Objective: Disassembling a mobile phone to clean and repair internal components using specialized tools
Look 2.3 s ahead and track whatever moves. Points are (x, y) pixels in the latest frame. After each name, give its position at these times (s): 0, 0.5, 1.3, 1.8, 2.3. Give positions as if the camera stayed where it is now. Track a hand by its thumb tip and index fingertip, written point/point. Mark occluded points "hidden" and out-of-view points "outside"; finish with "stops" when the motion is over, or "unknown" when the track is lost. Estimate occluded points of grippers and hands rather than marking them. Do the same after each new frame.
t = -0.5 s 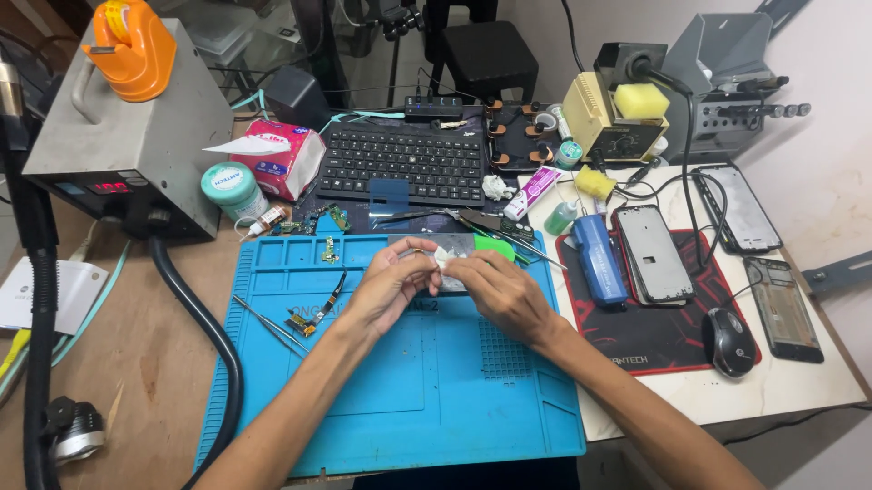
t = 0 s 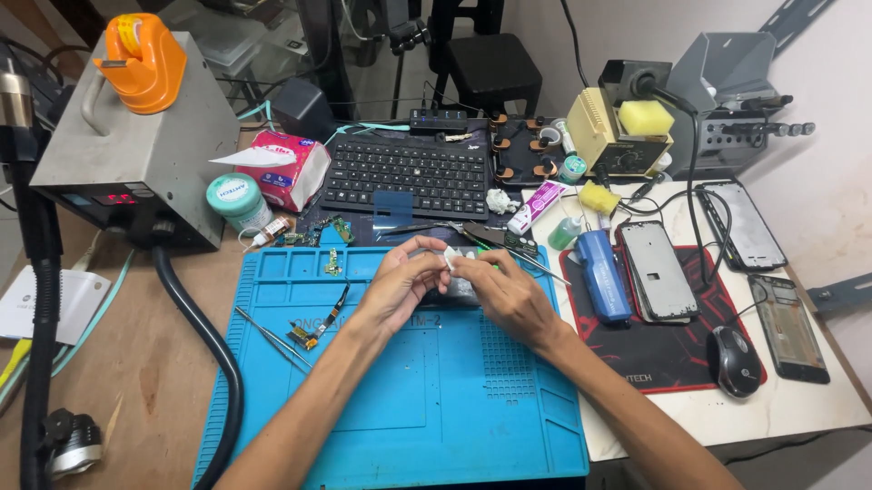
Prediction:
crumpled white tissue: (451, 259) (455, 269) (490, 272) (491, 291) (487, 298)
right hand: (469, 268)/(452, 269) (464, 278)/(456, 284) (477, 256)/(469, 241) (473, 262)/(465, 261) (467, 268)/(463, 266)

